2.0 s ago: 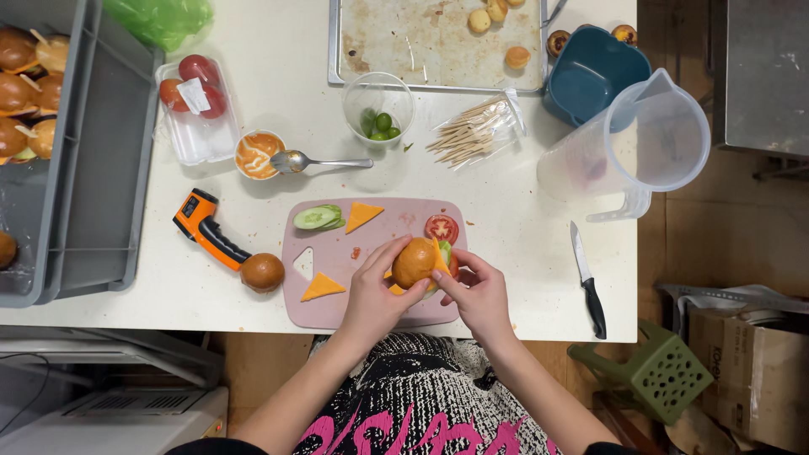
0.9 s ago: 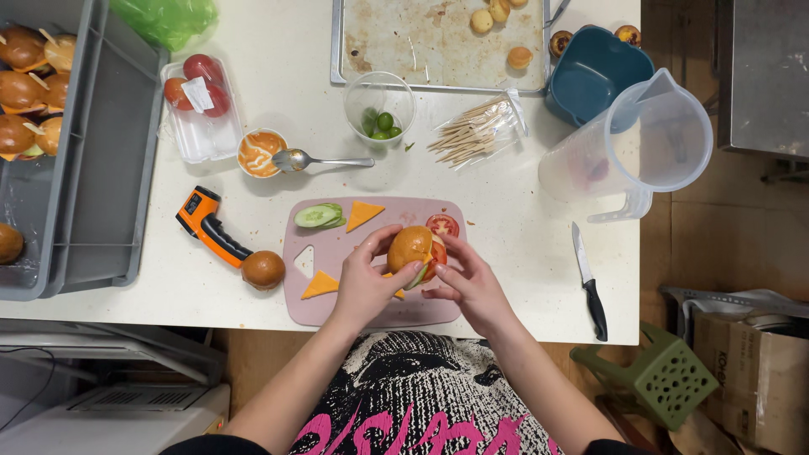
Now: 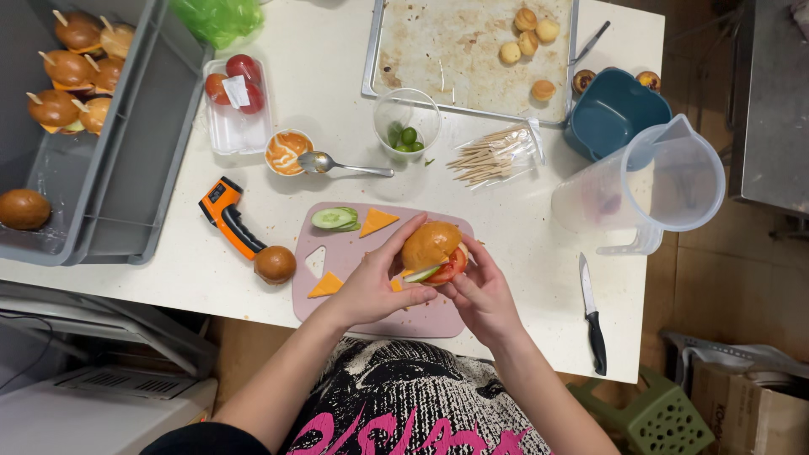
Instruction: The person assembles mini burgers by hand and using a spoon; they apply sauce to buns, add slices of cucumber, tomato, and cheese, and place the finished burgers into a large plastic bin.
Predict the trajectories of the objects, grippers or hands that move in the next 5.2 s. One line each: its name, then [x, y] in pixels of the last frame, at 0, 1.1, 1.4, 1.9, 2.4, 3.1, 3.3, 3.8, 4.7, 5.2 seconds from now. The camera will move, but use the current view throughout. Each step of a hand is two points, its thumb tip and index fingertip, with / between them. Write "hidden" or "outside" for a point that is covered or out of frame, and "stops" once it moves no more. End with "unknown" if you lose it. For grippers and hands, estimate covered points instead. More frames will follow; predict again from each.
mini burger with cheese, cucumber and tomato: [432, 252] [496, 220] [512, 232] [525, 242] [527, 242] [524, 244] [524, 251] [518, 284] [516, 277] [437, 267]
left hand: [434, 296]/[424, 215] [480, 256]/[466, 203] [497, 265]/[483, 216] [509, 281]/[496, 225] [489, 274]/[481, 232] [493, 279]/[488, 227] [493, 286]/[470, 220] [505, 327]/[510, 257] [495, 311]/[469, 212] [393, 261]/[429, 226]
right hand: [457, 275]/[458, 235] [494, 260]/[532, 211] [511, 270]/[549, 228] [526, 277]/[560, 242] [538, 278]/[567, 228] [530, 277]/[563, 220] [530, 286]/[574, 224] [511, 322]/[537, 238] [512, 315]/[537, 264] [441, 294]/[439, 262]

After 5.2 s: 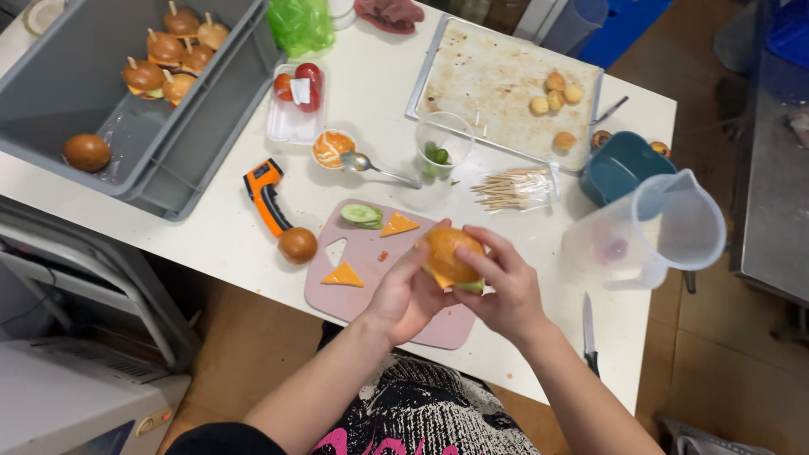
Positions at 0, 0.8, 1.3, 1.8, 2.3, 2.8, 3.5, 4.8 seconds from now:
mini burger with cheese, cucumber and tomato: [453, 258] [321, 210] [330, 194] [381, 176] [387, 184] [373, 193] [369, 202] [373, 201]
wooden toothpick: hidden hidden hidden [491, 196] [429, 145] [370, 155] [371, 169] hidden
left hand: [416, 242]/[449, 225] [322, 218]/[336, 202] [327, 201]/[339, 196] [376, 186]/[389, 190] [388, 193]/[397, 188] [377, 191]/[393, 190] [376, 199]/[392, 196] [379, 193]/[399, 200]
right hand: [452, 287]/[457, 248] [459, 241]/[469, 225] [498, 222]/[500, 218] [503, 210]/[501, 208] [453, 184]/[452, 174] [396, 195]/[406, 189] [389, 203]/[399, 188] [385, 199]/[410, 210]

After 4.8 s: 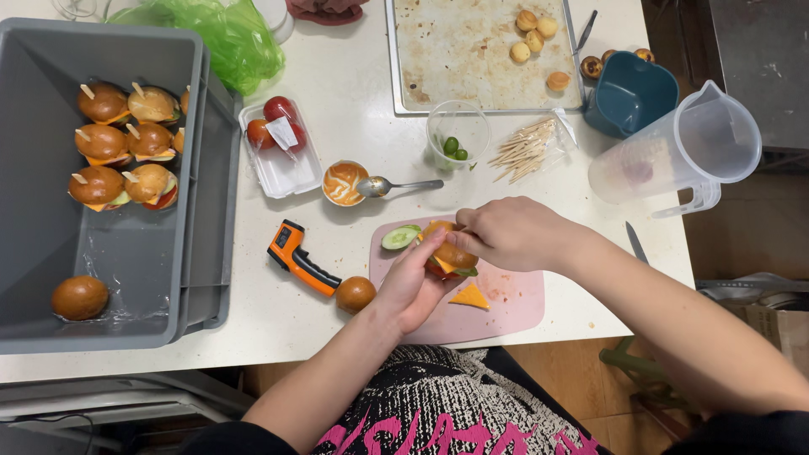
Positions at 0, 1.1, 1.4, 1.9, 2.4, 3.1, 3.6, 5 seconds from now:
mini burger with cheese, cucumber and tomato: [446, 250] [158, 273] [206, 238] [191, 207] [195, 199] [184, 186] stops
glossy brown sliced bun: [354, 293] [354, 293] [354, 293] [354, 293] [354, 293] [354, 293] [354, 293] [389, 288]
golden bun with a pale patch: hidden hidden [199, 314] [199, 314] [199, 314] [204, 303] [110, 253] [166, 286]
wooden toothpick: hidden hidden hidden [196, 205] [200, 194] [185, 182] [185, 182] hidden
left hand: [435, 231]/[451, 227] [186, 281]/[191, 267] [213, 230]/[226, 228] [204, 205]/[218, 206] [208, 199]/[219, 206] [198, 321]/[229, 281] [128, 282]/[117, 232] [352, 300]/[381, 264]
right hand: [452, 240]/[473, 237] [305, 286]/[291, 198] [311, 253]/[328, 188] [281, 280]/[307, 230] [265, 281]/[282, 238] [262, 285]/[269, 252] [388, 282]/[399, 260] [393, 331]/[384, 262]

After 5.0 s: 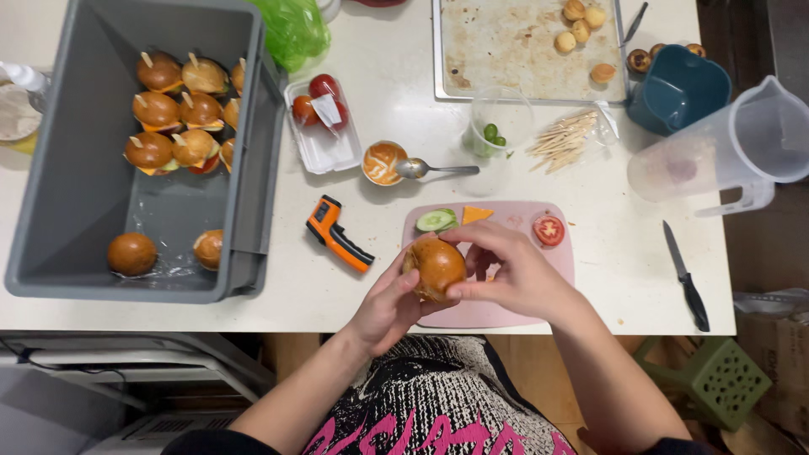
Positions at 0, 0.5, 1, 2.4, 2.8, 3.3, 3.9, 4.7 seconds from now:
glossy brown sliced bun: [435, 267] [475, 270] [452, 254] [397, 246] [358, 237] [361, 236] [360, 235] [354, 224]
metal spoon: [432, 168] [432, 168] [432, 168] [432, 168] [443, 181] [431, 165] [424, 184] [422, 198]
left hand: [413, 269]/[435, 240] [457, 277]/[484, 253] [413, 246]/[458, 231] [353, 230]/[412, 221] [314, 225]/[368, 210] [316, 220]/[366, 208] [314, 219]/[363, 208] [307, 212]/[362, 200]
right hand: [450, 302]/[443, 237] [496, 288]/[473, 236] [469, 265]/[449, 223] [453, 226]/[441, 190] [468, 193]/[463, 178] [455, 167]/[444, 161] [447, 181]/[446, 185] [449, 210]/[438, 218]

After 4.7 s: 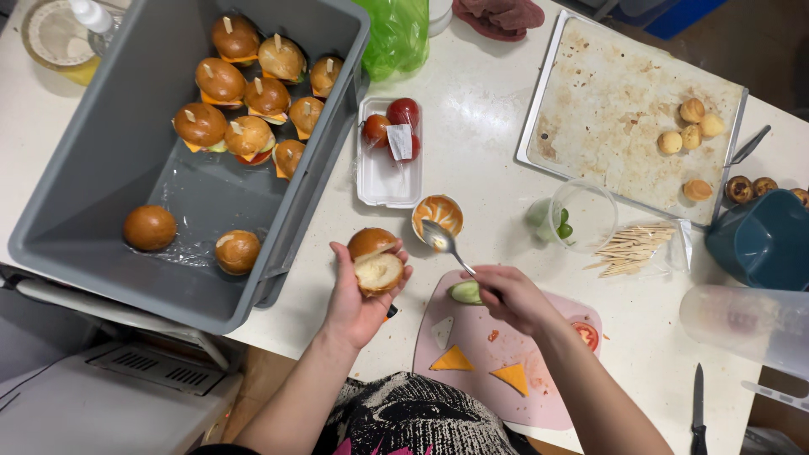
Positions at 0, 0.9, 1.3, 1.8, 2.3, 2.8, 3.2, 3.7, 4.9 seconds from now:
glossy brown sliced bun: [375, 260] [475, 355] [441, 322] [366, 267] [364, 263] [406, 280] [475, 358] [478, 370] [361, 286]
metal spoon: [455, 254] [520, 372] [524, 356] [459, 221] [450, 238] [493, 312] [518, 378] [541, 415] [461, 243]
left hand: [332, 245]/[393, 244] [456, 349]/[478, 314] [425, 315]/[443, 283] [336, 260]/[361, 238] [333, 257]/[360, 235] [371, 260]/[411, 256] [457, 363]/[480, 309] [460, 372]/[480, 319] [329, 272]/[355, 256]
right hand: [479, 277]/[465, 280] [627, 429]/[575, 362] [615, 381]/[573, 349] [483, 236]/[485, 236] [469, 251]/[460, 258] [526, 329]/[517, 320] [627, 418]/[574, 365] outside/[596, 398] [489, 243]/[490, 249]

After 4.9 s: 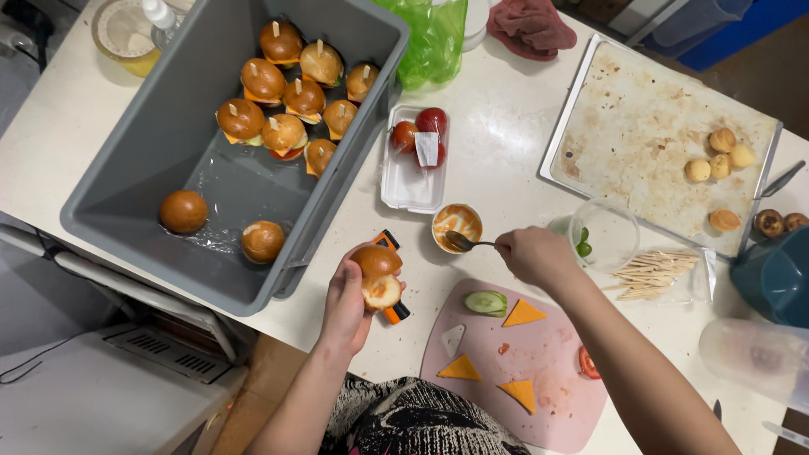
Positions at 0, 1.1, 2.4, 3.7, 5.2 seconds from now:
glossy brown sliced bun: [377, 276] [446, 315] [470, 371] [416, 328] [411, 327]
metal spoon: [477, 244] [498, 345] [525, 418] [472, 364] [480, 397]
left hand: [347, 257]/[373, 246] [414, 296]/[445, 275] [444, 370]/[469, 323] [372, 316]/[431, 286] [376, 314]/[432, 285]
right hand: [505, 247]/[505, 252] [561, 385]/[548, 352] outside/[577, 416] [505, 394]/[499, 399] [537, 453]/[523, 410]

